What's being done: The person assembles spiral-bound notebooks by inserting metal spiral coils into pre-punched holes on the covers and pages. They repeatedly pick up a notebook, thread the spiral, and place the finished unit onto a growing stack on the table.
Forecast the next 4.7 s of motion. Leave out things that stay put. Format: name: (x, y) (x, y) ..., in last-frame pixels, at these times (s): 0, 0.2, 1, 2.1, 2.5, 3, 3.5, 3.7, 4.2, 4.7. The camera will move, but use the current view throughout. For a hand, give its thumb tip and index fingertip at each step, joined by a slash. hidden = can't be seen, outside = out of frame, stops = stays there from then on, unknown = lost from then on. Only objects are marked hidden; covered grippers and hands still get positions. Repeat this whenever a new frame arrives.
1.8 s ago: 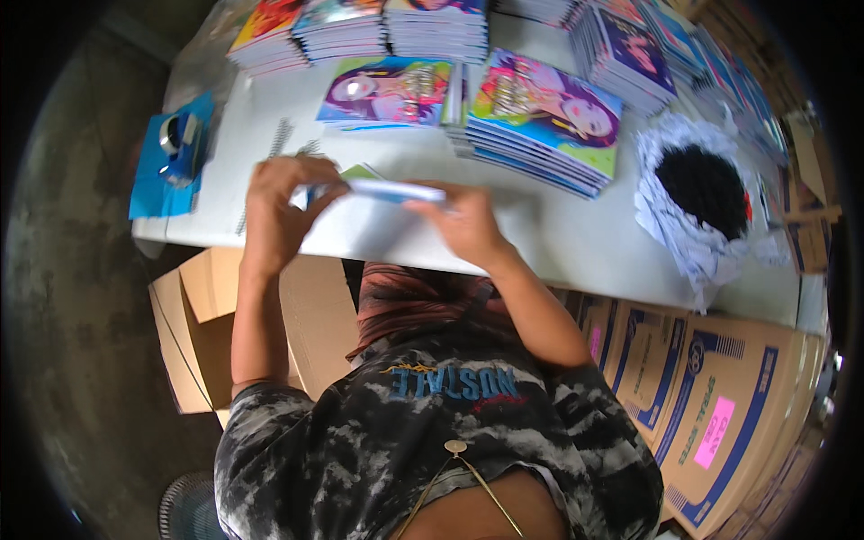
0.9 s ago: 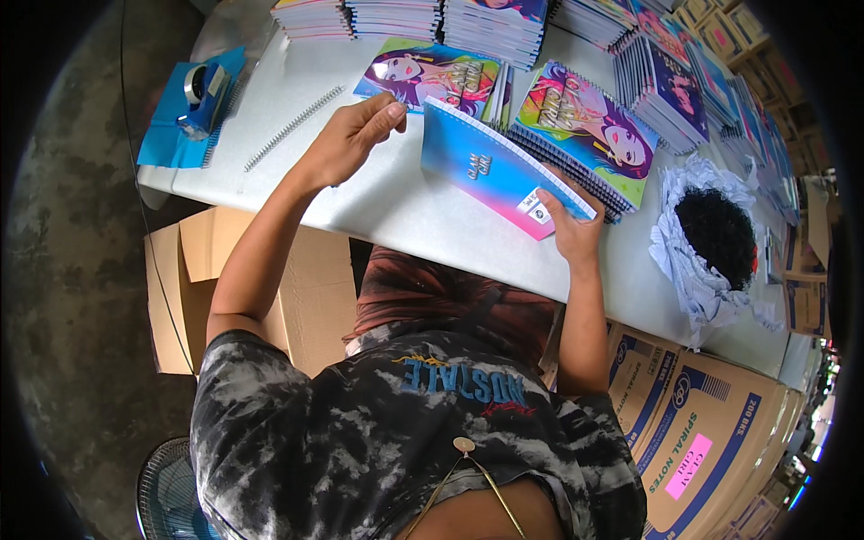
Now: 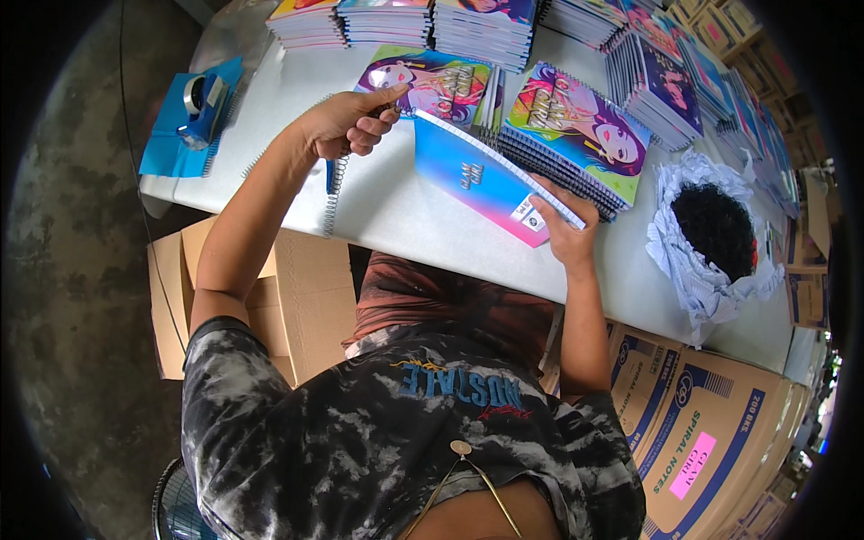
colorful Glam Girl notebook: (491, 178) (492, 180) (493, 187) (479, 191) (470, 190) (464, 222) (462, 218) (452, 190) (415, 165) (489, 139)
metal spiral coil: (337, 169) (340, 166) (404, 117) (303, 126) (346, 111) (391, 166) (379, 152) (418, 144) (424, 147) (516, 155)
left hand: (403, 83)/(380, 117) (416, 93)/(391, 124) (418, 123)/(422, 103) (412, 143)/(410, 121) (432, 195)/(423, 114) (421, 190)/(370, 118) (435, 253)/(439, 184) (445, 264)/(450, 209) (472, 273)/(476, 182) (500, 252)/(485, 162)
right hand: (532, 200)/(531, 176) (533, 202)/(532, 178) (527, 205)/(528, 181) (517, 213)/(513, 190) (512, 216)/(508, 189) (492, 231)/(480, 206) (483, 228)/(478, 199) (481, 229)/(479, 197) (460, 231)/(469, 190) (470, 234)/(506, 152)

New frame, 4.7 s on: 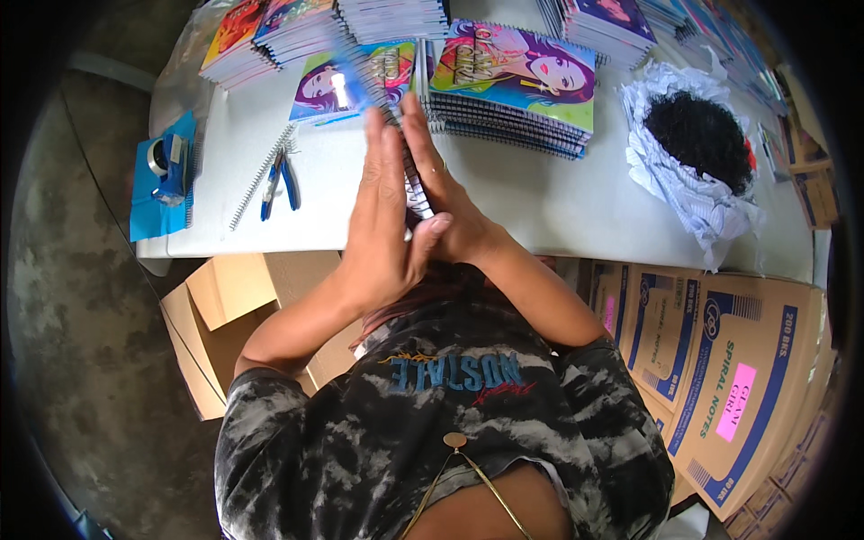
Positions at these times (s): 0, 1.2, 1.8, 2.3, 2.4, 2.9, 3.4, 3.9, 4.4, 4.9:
colorful Glam Girl notebook: (385, 115) (393, 195) (522, 26) (509, 65) stops
colorful Glam Girl notebook: (344, 84) (344, 84) (344, 84) (343, 87) (332, 70) (402, 172) (406, 164) (405, 160) (407, 165) (404, 193)
metal spiral coil: (389, 121) (384, 129) (516, 77) (501, 101) stops
metal spiral coil: (261, 177) (261, 177) (261, 177) (261, 177) (261, 177) (261, 177) (230, 125) (270, 149) (262, 155) (270, 164)
left hand: (440, 221)/(388, 138) (362, 144)/(362, 134) (441, 33)/(418, 16) (333, 116)/(338, 98) (299, 111)/(305, 95) (357, 200)/(352, 176) (251, 124)/(252, 123) (306, 129)/(316, 146) (314, 146)/(311, 130) (348, 200)/(276, 150)
right hand: (396, 213)/(401, 120) (382, 148)/(383, 122) (588, 84)/(616, 85) (508, 117)/(555, 92) (441, 134)/(469, 79) (441, 169)/(444, 151) (455, 164)/(449, 135) (459, 160)/(450, 137) (459, 167)/(448, 146) (451, 197)/(428, 177)

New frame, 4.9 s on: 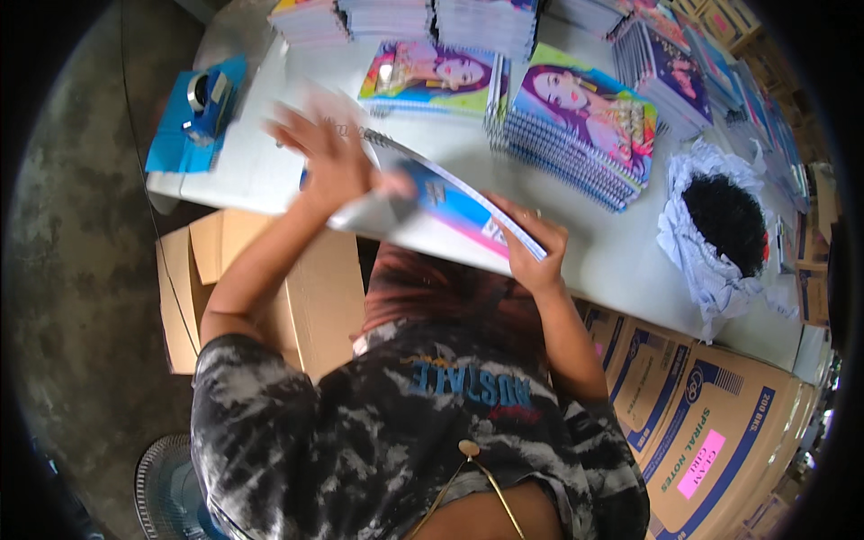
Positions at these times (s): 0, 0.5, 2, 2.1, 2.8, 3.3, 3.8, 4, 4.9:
colorful Glam Girl notebook: (459, 202) (461, 218) (436, 191) (431, 193) (418, 195) (454, 170) (578, 100) (625, 71) (592, 107)
metal spiral coil: (371, 136) (372, 155) (401, 152) (373, 140) (410, 119) (481, 125) (590, 12) (641, 18) (600, 72)
left hand: (398, 194)/(342, 121) (422, 239)/(398, 157) (468, 281)/(477, 188) (483, 263)/(472, 163) (338, 131)/(350, 112) (436, 120)/(445, 102) (518, 35)/(498, 16) (538, 35)/(509, 14) (420, 109)/(427, 92)
right hand: (500, 218)/(487, 194) (492, 225)/(482, 201) (458, 213)/(455, 176) (458, 223)/(455, 184) (426, 158)/(431, 133) (471, 150)/(486, 130) (697, 144)/(714, 125) (692, 167)/(679, 136) (627, 170)/(653, 166)

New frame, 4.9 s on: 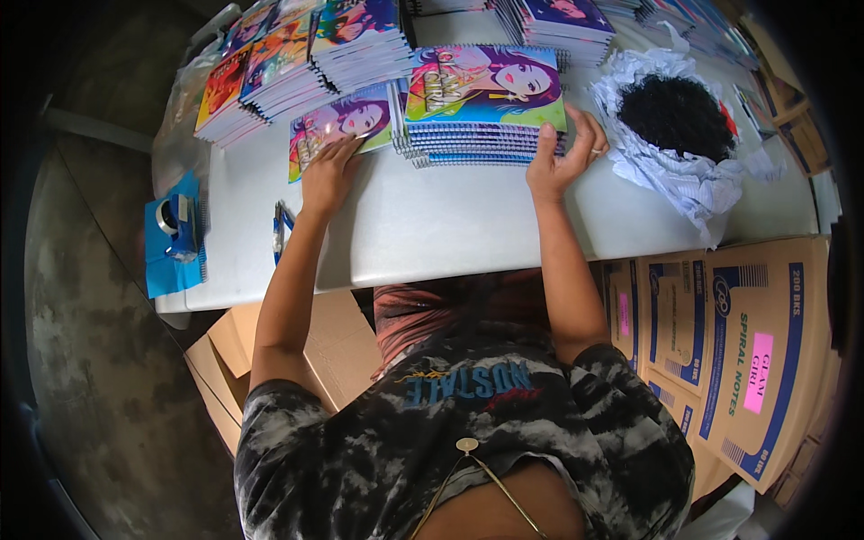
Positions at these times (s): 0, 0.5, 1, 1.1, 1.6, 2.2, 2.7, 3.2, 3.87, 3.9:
colorful Glam Girl notebook: (342, 130) (335, 129) (377, 212) (375, 206) (387, 201) (406, 197) (408, 202) (405, 209) (407, 220) (406, 219)
metal spiral coil: hidden hidden hidden hidden (228, 178) (330, 176) (306, 185) (317, 191) (249, 221) (250, 225)
metal spiral coil: hidden hidden hidden hidden (246, 212) (235, 239) stops
left hand: (352, 157)/(351, 139) (279, 204)/(255, 171) (285, 206)/(284, 191) (217, 211)/(213, 206) (229, 192)/(231, 196) (321, 177)/(329, 199) (327, 177)/(325, 173) (331, 196)/(333, 176) (349, 203)/(325, 159) (353, 196)/(316, 146)
right hand: (542, 124)/(567, 108) (455, 137)/(452, 107) (456, 196)/(456, 186) (456, 192)/(453, 178) (471, 188)/(464, 164) (476, 184)/(468, 159) (475, 190)/(465, 171) (470, 200)/(460, 181) (474, 212)/(454, 193) (475, 212)/(454, 194)

